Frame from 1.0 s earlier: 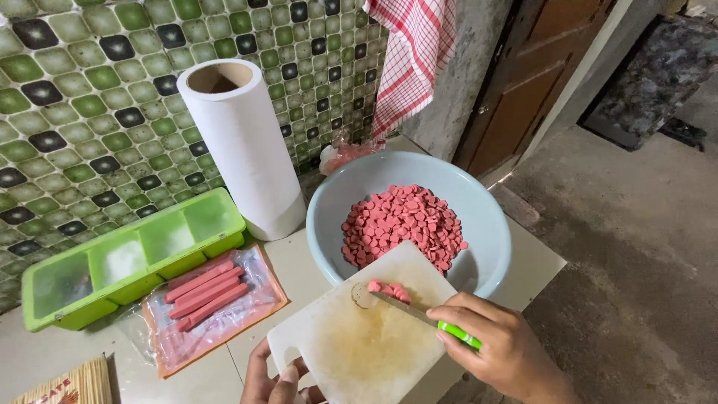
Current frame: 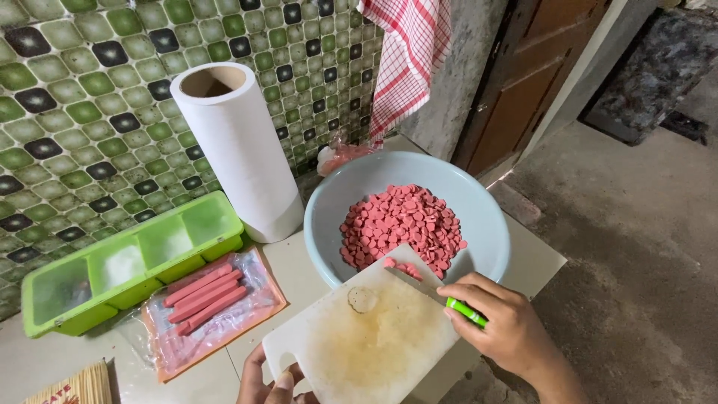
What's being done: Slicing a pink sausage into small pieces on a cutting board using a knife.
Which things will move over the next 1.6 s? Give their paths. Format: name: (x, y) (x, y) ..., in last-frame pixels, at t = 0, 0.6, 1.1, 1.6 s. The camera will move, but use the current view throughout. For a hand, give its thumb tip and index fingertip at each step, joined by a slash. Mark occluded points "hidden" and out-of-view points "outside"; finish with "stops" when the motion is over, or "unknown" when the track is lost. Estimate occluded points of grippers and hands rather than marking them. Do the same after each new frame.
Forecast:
green-handled knife: (442, 300) (451, 285) (457, 280) (449, 285)
right hand: (448, 309)/(439, 293) (455, 295)/(449, 279) (460, 292)/(454, 274) (453, 298)/(446, 279)

